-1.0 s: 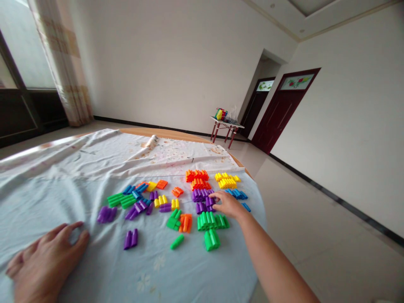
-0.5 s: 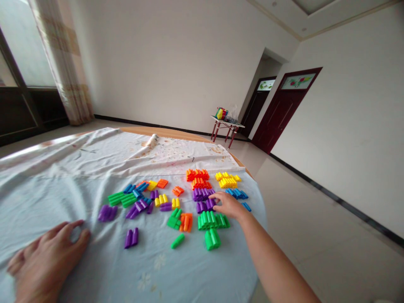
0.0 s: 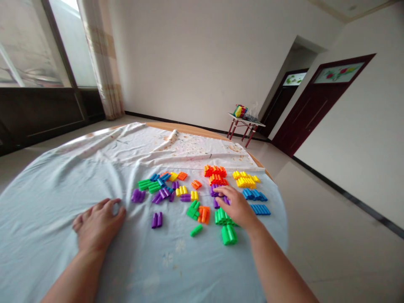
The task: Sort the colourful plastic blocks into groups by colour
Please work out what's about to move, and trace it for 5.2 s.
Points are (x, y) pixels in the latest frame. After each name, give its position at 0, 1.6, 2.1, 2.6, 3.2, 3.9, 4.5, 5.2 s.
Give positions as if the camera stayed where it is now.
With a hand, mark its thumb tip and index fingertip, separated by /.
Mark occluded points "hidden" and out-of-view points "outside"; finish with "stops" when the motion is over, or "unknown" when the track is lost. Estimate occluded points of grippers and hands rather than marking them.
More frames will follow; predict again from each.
purple two-tube block: (157, 220) (210, 195) (227, 188) stops
purple three-tube block: (138, 196) (138, 196) (138, 196) (138, 196) (138, 196) (153, 198) (157, 213) (166, 227)
right hand: (217, 200)/(211, 192) (211, 200)/(203, 187) (234, 192)/(226, 182) (231, 184)/(224, 178) (162, 206)/(155, 198) (157, 201)/(150, 201) (154, 221)/(152, 212) (158, 241)/(165, 219)

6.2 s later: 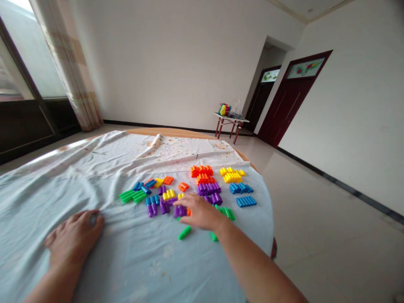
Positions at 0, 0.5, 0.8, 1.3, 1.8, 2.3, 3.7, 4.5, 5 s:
purple three-tube block: (180, 210) (177, 222) (162, 242) (168, 224) (207, 198) stops
green single-tube block: (185, 232) (185, 232) (185, 232) (185, 232) (185, 232) (185, 232) (175, 233) (158, 230) (160, 220)
orange multi-tube block: (189, 211) (189, 211) (189, 211) (189, 211) (189, 211) (189, 211) (176, 219) (167, 222) (168, 225)
right hand: (180, 222)/(172, 208) (176, 237)/(169, 219) (161, 259)/(154, 237) (172, 232)/(162, 219) (211, 203)/(201, 193) (211, 203)/(203, 195) (175, 233)/(174, 213) (168, 225)/(163, 219) (167, 226)/(167, 220)

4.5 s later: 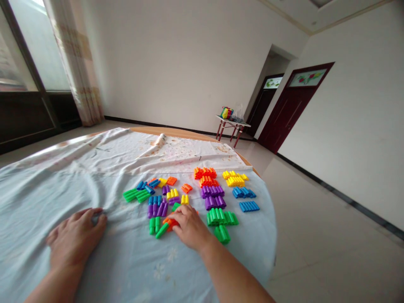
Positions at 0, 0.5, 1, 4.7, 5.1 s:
green single-tube block: (162, 231) (165, 221) (165, 229) stops
orange multi-tube block: (170, 223) (172, 227) (172, 234) (200, 171) (199, 171)
right hand: (172, 227)/(166, 220) (171, 228)/(171, 221) (169, 249)/(169, 229) (204, 169)/(198, 167) (204, 167)/(197, 163)

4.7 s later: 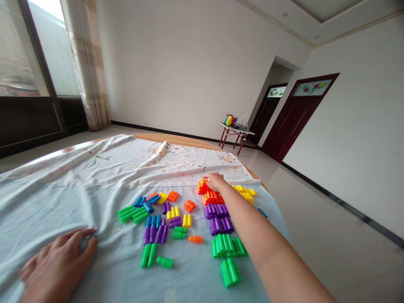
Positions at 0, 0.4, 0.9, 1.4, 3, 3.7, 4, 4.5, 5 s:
purple two-tube block: (161, 234) (161, 234) (161, 234) (163, 250) (165, 249) hidden hidden hidden hidden
green flat tube block: (149, 255) (149, 255) (149, 255) (152, 266) (152, 271) stops
green multi-tube block: (126, 214) (126, 214) (126, 214) (126, 214) (126, 214) (121, 218) (123, 228) (143, 262) (135, 292)
green multi-tube block: (140, 215) (140, 215) (140, 215) (140, 215) (140, 215) (146, 230) (149, 239) (155, 254) (152, 254)
right hand: (209, 183)/(203, 180) (210, 182)/(203, 177) (160, 260)/(154, 244) (155, 292)/(156, 260) (163, 296)/(163, 264) (118, 228)/(117, 215) (123, 238)/(118, 230) (143, 279)/(137, 259) (134, 300)/(121, 277)

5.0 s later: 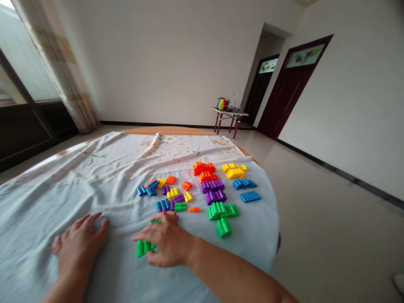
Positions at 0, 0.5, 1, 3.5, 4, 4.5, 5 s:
green multi-tube block: (143, 247) (157, 222) stops
green multi-tube block: (155, 224) (162, 212) (170, 207) (230, 206) stops
left hand: (103, 217)/(98, 216) (111, 214)/(108, 216) (161, 223)/(162, 211) unknown
right hand: (145, 254)/(131, 241) (165, 219)/(163, 202) (177, 204)/(173, 192) (236, 211)/(226, 199) (241, 205)/(228, 195) (169, 239)/(160, 236) (159, 241)/(153, 235)

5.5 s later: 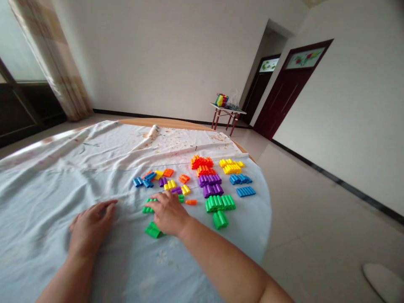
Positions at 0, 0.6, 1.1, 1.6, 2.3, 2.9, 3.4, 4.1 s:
green flat tube block: (153, 230) (153, 230) (153, 230) (153, 230) (153, 230) (153, 230) (155, 230) (189, 201)
green multi-tube block: (149, 206) (149, 210) (145, 221) (191, 198) (217, 199) (216, 201) (216, 201) hidden
right hand: (155, 213)/(145, 208) (146, 218)/(145, 209) (141, 230)/(143, 216) (186, 206)/(192, 190) (213, 202)/(221, 192) (167, 232)/(164, 222) (155, 242)/(154, 228) (190, 212)/(190, 200)

